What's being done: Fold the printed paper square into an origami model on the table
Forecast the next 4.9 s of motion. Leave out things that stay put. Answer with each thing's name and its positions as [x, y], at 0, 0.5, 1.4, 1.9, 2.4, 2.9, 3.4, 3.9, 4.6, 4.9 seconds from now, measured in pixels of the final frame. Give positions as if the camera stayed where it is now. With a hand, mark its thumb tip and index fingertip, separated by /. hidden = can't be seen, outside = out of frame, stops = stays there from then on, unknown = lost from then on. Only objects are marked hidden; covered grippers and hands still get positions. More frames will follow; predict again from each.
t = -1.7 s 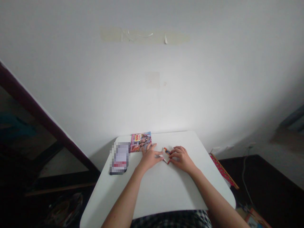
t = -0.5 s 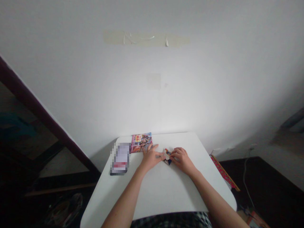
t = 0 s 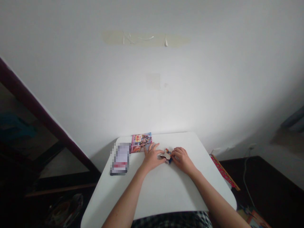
left hand: [166, 160]/[165, 154] [165, 161]/[166, 153] [166, 161]/[165, 152] [166, 160]/[166, 154] [164, 154]/[165, 155] stops
right hand: [172, 157]/[170, 157] [174, 156]/[171, 154] [174, 156]/[171, 155] [174, 154]/[173, 153] stops

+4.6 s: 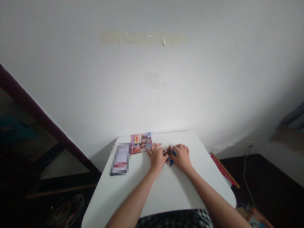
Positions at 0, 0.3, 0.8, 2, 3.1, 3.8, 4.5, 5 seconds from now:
left hand: [166, 154]/[165, 155] [165, 154]/[165, 154] [164, 154]/[164, 154] [166, 155]/[164, 153] [170, 163]/[165, 150] [171, 164]/[165, 151] [171, 166]/[166, 150] [171, 167]/[166, 152]

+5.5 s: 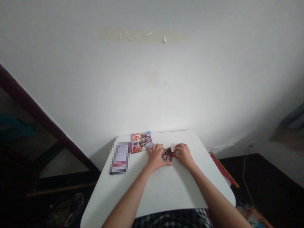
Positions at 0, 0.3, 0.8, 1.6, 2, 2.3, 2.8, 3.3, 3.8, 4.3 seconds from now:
left hand: [171, 166]/[166, 153] [171, 166]/[166, 153] [166, 151]/[168, 146] [165, 150]/[166, 152] [167, 151]/[166, 151] [166, 151]/[166, 153] [167, 152]/[167, 153] [168, 153]/[167, 154] [166, 150]/[167, 152] [164, 148]/[166, 149]

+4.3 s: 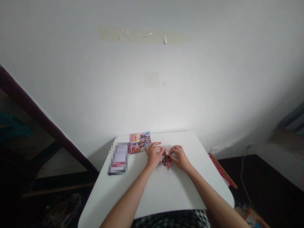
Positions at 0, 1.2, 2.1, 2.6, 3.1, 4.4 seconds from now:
folded printed origami paper: [166, 159] [163, 157] [169, 154] [169, 155] [168, 156] [167, 157]
left hand: [163, 149]/[165, 150] [161, 147]/[162, 147] [161, 154]/[163, 152] [164, 154]/[163, 153] stops
right hand: [169, 155]/[170, 156] [169, 156]/[168, 157] [176, 152]/[174, 153] [174, 153]/[172, 154] [173, 154]/[171, 155] [170, 156]/[171, 153]

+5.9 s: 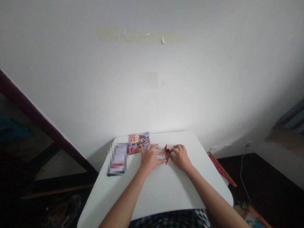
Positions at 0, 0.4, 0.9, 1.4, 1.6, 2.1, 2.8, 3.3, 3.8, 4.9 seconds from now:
left hand: [165, 161]/[163, 155] [166, 164]/[163, 155] [165, 163]/[163, 155] [162, 157]/[162, 155] [162, 156]/[163, 156] [160, 154]/[160, 154] [161, 152]/[160, 154] [160, 152]/[159, 154] [159, 150]/[159, 152] [158, 147]/[158, 149]
right hand: [170, 155]/[169, 152] [170, 156]/[169, 152] [168, 163]/[170, 152] [167, 163]/[169, 152] [168, 159]/[169, 151] stops

